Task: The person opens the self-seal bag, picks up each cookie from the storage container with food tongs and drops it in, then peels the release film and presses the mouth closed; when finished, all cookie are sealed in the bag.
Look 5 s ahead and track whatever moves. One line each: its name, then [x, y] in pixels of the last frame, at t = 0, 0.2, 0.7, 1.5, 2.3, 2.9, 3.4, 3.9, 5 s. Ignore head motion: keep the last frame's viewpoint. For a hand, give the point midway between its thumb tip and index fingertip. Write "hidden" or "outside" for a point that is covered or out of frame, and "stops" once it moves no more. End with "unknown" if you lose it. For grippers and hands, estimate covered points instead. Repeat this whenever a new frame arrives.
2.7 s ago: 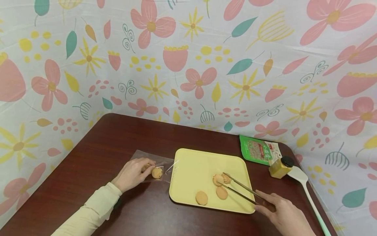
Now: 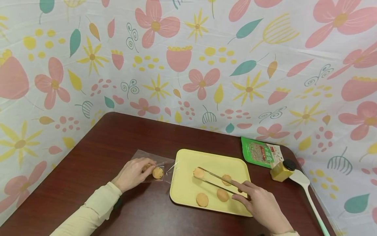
metal food tongs: [221, 183] [215, 182] [204, 179] [195, 178] [192, 177] [190, 179] [186, 176] [180, 173] [186, 175]
round golden cookie: [199, 173] [192, 173] [181, 172] [172, 171] [167, 174] [166, 174] [162, 172] [156, 169] [159, 170]
right hand: [237, 190] [231, 189] [219, 184] [209, 182] [208, 182] [206, 182] [201, 180] [194, 177] [201, 180]

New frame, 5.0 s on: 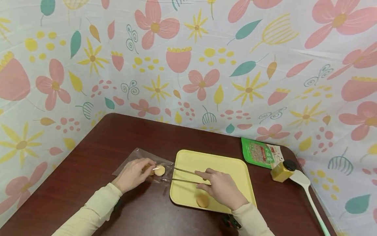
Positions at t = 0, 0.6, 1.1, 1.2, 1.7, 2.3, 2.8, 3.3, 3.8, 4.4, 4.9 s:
metal food tongs: [186, 176] [201, 178] [221, 180] [225, 181] [243, 187] [249, 194] [249, 195] [249, 194] [248, 192] [238, 183] [224, 178]
round golden cookie: [227, 181] [227, 181] [227, 181] [227, 181] [227, 181] [227, 181] [227, 181] [227, 181] [226, 178] [216, 170] [201, 168]
right hand: [201, 181] [217, 183] [236, 187] [240, 188] [257, 195] [265, 201] [266, 203] [265, 201] [264, 199] [254, 191] [240, 186]

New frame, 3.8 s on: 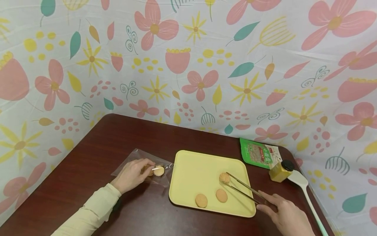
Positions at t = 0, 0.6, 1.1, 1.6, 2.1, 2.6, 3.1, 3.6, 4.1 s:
metal food tongs: [247, 191] [237, 183] [223, 178] [210, 177] [199, 178] [191, 178] [186, 176] [182, 176] [180, 176]
round golden cookie: [224, 178] [214, 170] [200, 168] [186, 168] [175, 171] [168, 173] [162, 172] [158, 172] [157, 172]
right hand: [262, 199] [252, 191] [238, 186] [225, 182] [214, 183] [206, 183] [200, 180] [196, 179] [194, 179]

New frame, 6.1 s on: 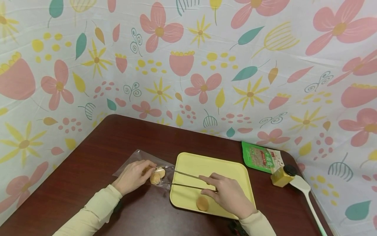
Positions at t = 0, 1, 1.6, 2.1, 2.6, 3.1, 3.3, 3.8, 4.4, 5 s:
metal food tongs: [190, 181] [230, 188] [243, 198] [244, 203] [244, 202] [244, 204] [244, 203] [244, 205] stops
right hand: [206, 185] [246, 196] [261, 205] [262, 209] [261, 211] [261, 212] [262, 211] [261, 213] [261, 216] [264, 215]

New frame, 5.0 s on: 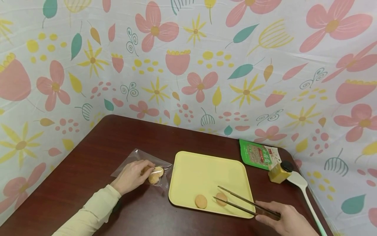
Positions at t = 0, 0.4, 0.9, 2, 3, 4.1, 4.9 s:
metal food tongs: [243, 203] [243, 205] [242, 200] [214, 179] [193, 174] [183, 174] [183, 173]
round golden cookie: [221, 199] [222, 200] [221, 194] [193, 172] [171, 172] [163, 172] [164, 171]
right hand: [262, 211] [262, 213] [260, 208] [231, 185] [206, 179] [197, 177] [197, 176]

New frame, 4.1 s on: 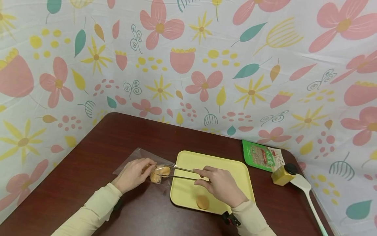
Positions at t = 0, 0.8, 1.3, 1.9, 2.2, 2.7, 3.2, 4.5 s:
metal food tongs: [186, 174] [186, 173] [184, 173] [187, 175] [193, 176] [191, 178] stops
right hand: [200, 178] [199, 177] [198, 177] [200, 178] [206, 180] stops

